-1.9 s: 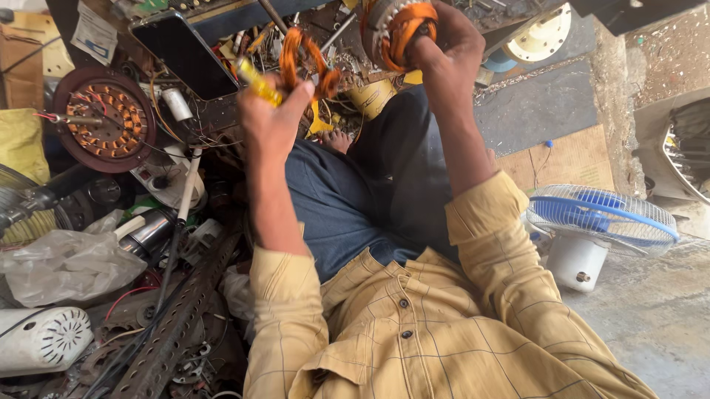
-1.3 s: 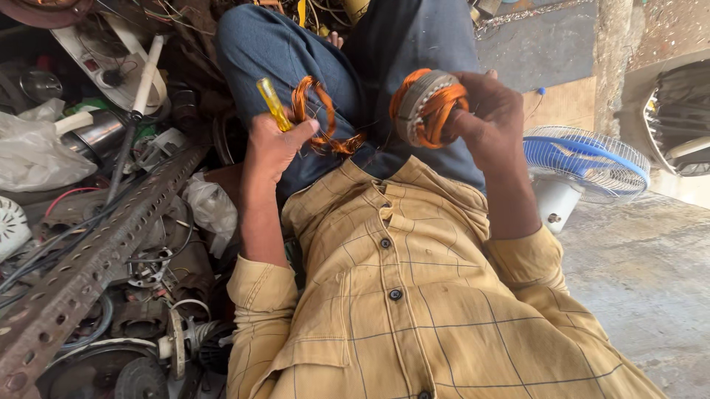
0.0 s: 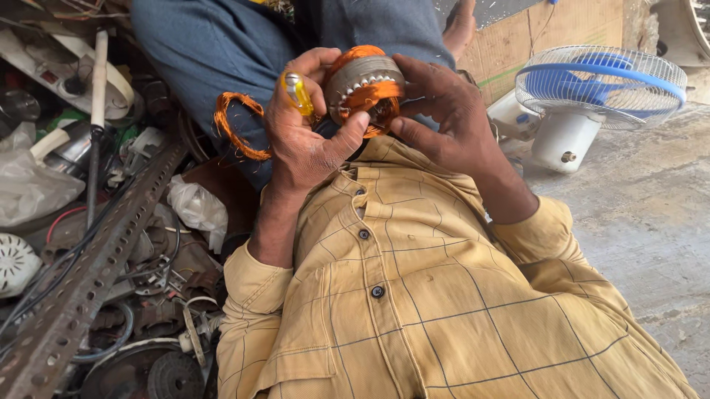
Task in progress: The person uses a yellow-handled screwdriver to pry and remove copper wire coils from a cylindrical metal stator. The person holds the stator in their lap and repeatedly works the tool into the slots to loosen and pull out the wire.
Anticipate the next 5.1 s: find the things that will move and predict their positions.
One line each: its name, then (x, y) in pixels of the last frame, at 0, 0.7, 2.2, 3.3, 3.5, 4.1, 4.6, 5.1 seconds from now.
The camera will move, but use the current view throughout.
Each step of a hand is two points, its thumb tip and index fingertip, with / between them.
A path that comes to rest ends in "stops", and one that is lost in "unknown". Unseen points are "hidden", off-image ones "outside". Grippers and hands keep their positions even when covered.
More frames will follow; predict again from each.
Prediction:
metal stator with copper windings: (365, 89) (411, 129) (403, 143) (403, 144) (405, 142) (405, 142) (406, 141) (396, 135)
yellow-handled screwdriver: (300, 95) (267, 179) (339, 194) (334, 176) (335, 174) (341, 163) (349, 167) (335, 170)
left hand: (364, 118)/(326, 84) (317, 159)/(327, 148) (363, 168)/(361, 153) (365, 155)/(357, 147) (368, 155)/(359, 145) (371, 153)/(362, 143) (374, 157)/(363, 147) (346, 169)/(341, 136)
right hand: (394, 123)/(398, 57) (423, 142)/(399, 81) (412, 147)/(386, 104) (409, 149)/(387, 108) (402, 142)/(385, 106) (398, 144)/(383, 107) (402, 138)/(386, 104) (395, 150)/(379, 97)

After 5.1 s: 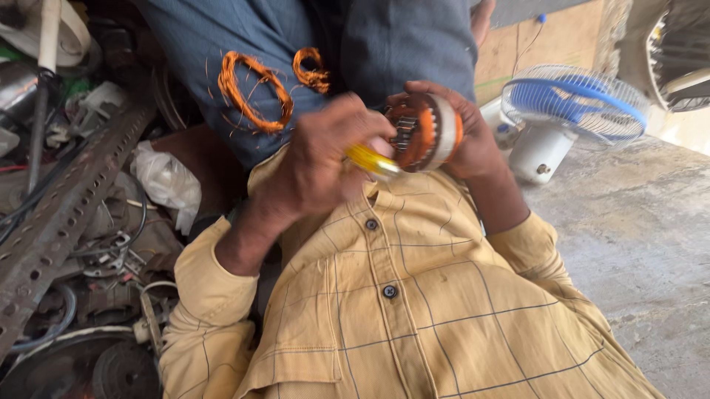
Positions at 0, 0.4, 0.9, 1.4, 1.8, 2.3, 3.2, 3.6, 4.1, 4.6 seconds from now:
metal stator with copper windings: (424, 131) (393, 88) (406, 91) (413, 97) (412, 92) (422, 93) (397, 55) (415, 73) (448, 118) (450, 113)
yellow-handled screwdriver: (371, 161) (338, 56) (359, 61) (380, 69) (377, 72) (367, 74) (365, 19) (361, 48) (317, 49) (397, 120)
left hand: (383, 161)/(383, 125) (382, 99)/(360, 65) (392, 110)/(379, 47) (414, 115)/(394, 49) (397, 104)/(394, 45) (396, 84)/(384, 71) (388, 59)/(389, 37) (388, 55)/(384, 61) (333, 48)/(367, 50) (427, 119)/(423, 99)
right hand: (420, 147)/(413, 88) (430, 116)/(435, 61) (437, 114)/(423, 92) (432, 111)/(427, 115) (440, 116)/(436, 92) (441, 110)/(440, 79) (442, 54)/(449, 72) (436, 57)/(445, 35) (445, 120)/(436, 84) (447, 108)/(435, 79)

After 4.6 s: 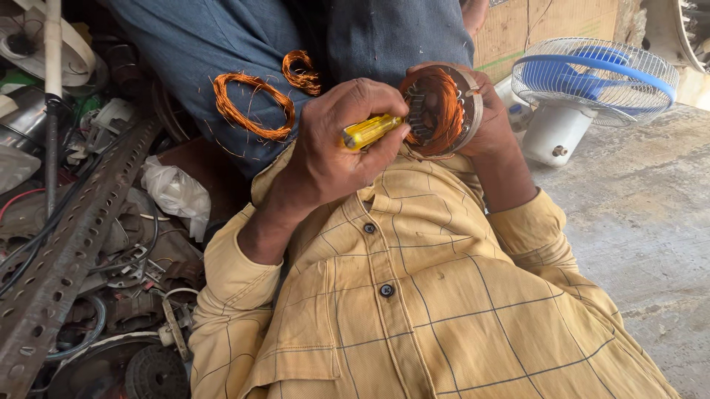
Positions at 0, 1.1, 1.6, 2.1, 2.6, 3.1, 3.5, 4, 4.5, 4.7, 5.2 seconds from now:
metal stator with copper windings: (439, 110) (433, 104) (427, 106) (430, 110) (426, 107) (422, 113) (403, 146) (402, 150) (399, 146) (402, 145) (402, 136)
yellow-handled screwdriver: (373, 130) (365, 119) (356, 112) (351, 105) (350, 119) (344, 110) (368, 139) (369, 136) (374, 136) (360, 147) (360, 147)
left hand: (405, 125)/(396, 107) (398, 114)/(385, 109) (386, 109)/(373, 105) (393, 112)/(379, 100) (388, 109)/(370, 109) (350, 102)/(355, 93) (365, 139)/(378, 124) (380, 145)/(371, 136) (376, 139)/(368, 132) (366, 149)/(374, 136) (362, 146)/(381, 137)
right hand: (435, 105)/(421, 75) (438, 85)/(414, 72) (440, 83)/(413, 78) (427, 105)/(416, 76) (427, 97)/(410, 76) (420, 104)/(404, 79) (417, 140)/(414, 103) (429, 150)/(431, 131) (426, 153)/(427, 129) (424, 167)/(423, 146) (426, 166)/(422, 149)

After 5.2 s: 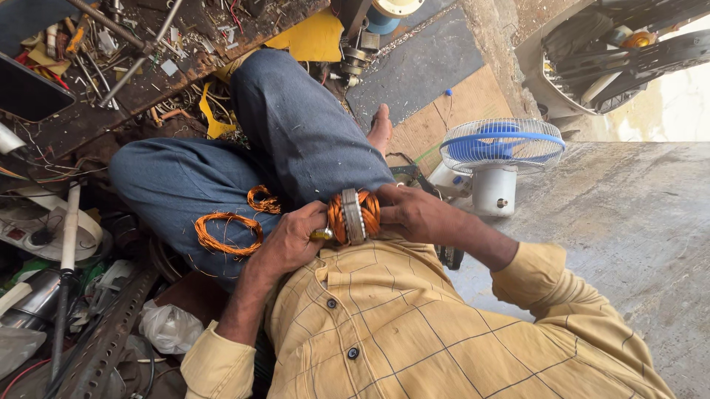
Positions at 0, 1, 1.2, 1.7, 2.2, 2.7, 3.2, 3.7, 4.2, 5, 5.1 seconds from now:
metal stator with copper windings: (353, 216) (349, 207) (351, 199) (342, 201) (341, 209) (348, 222) (349, 224) (353, 222) (322, 179) (322, 170) (321, 168)
yellow-handled screwdriver: (322, 234) (321, 227) (324, 225) (318, 224) (314, 226) (318, 233) (310, 228) (347, 230) (309, 188) (308, 178) (309, 175)
left hand: (324, 233)/(336, 222) (329, 229)/(333, 213) (332, 224)/(339, 207) (335, 228)/(338, 208) (335, 233)/(337, 215) (330, 239)/(332, 230) (318, 226)/(321, 218) (365, 257)/(353, 187) (332, 211)/(320, 145) (336, 201)/(320, 135) (336, 199)/(321, 135)
right hand: (379, 234)/(371, 222) (384, 209)/(384, 204) (383, 204)/(372, 198) (379, 202)/(362, 189) (370, 216)/(367, 205) (372, 233)/(360, 224) (372, 238)/(355, 227) (376, 234)/(365, 218) (354, 182)/(335, 173) (346, 180)/(344, 168) (348, 183)/(346, 171)

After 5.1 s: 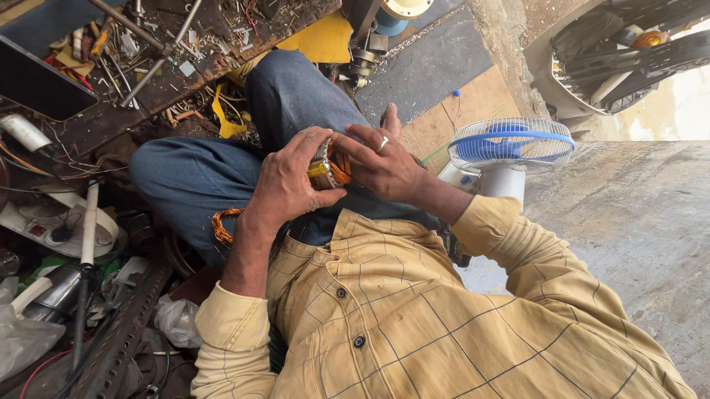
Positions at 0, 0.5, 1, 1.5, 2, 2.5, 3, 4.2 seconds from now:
right hand: (356, 179)/(354, 168) (355, 173)/(348, 154) (355, 171)/(347, 156) (354, 177)/(352, 158) (355, 169)/(349, 159) (349, 158)/(344, 141) (354, 166)/(349, 158) (354, 160)/(341, 154)

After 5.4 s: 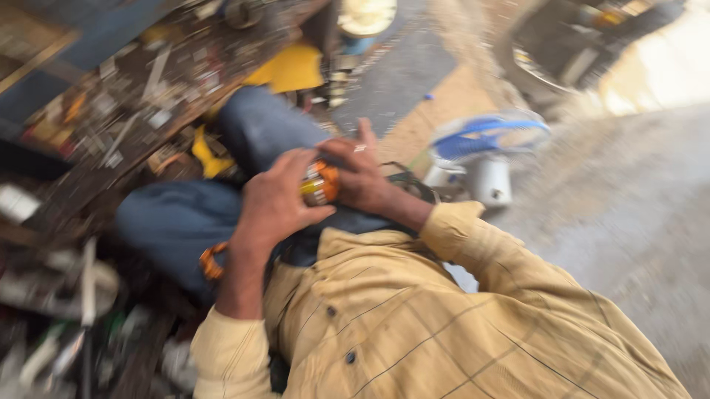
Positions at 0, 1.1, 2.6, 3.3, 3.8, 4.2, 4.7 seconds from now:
yellow-handled screwdriver: (309, 188) (313, 184) (291, 179) (288, 179) (296, 200) (310, 204) (302, 203)
left hand: (332, 210)/(314, 149) (340, 209)/(317, 146) (297, 185)/(290, 178) (293, 182)/(296, 163) (321, 201)/(290, 160) (323, 215)/(300, 151) (319, 216)/(297, 150)
right hand: (334, 189)/(328, 173) (353, 186)/(338, 168) (331, 175)/(314, 156) (329, 177)/(310, 158) (327, 177)/(310, 153) (338, 177)/(332, 163) (333, 188)/(328, 171)

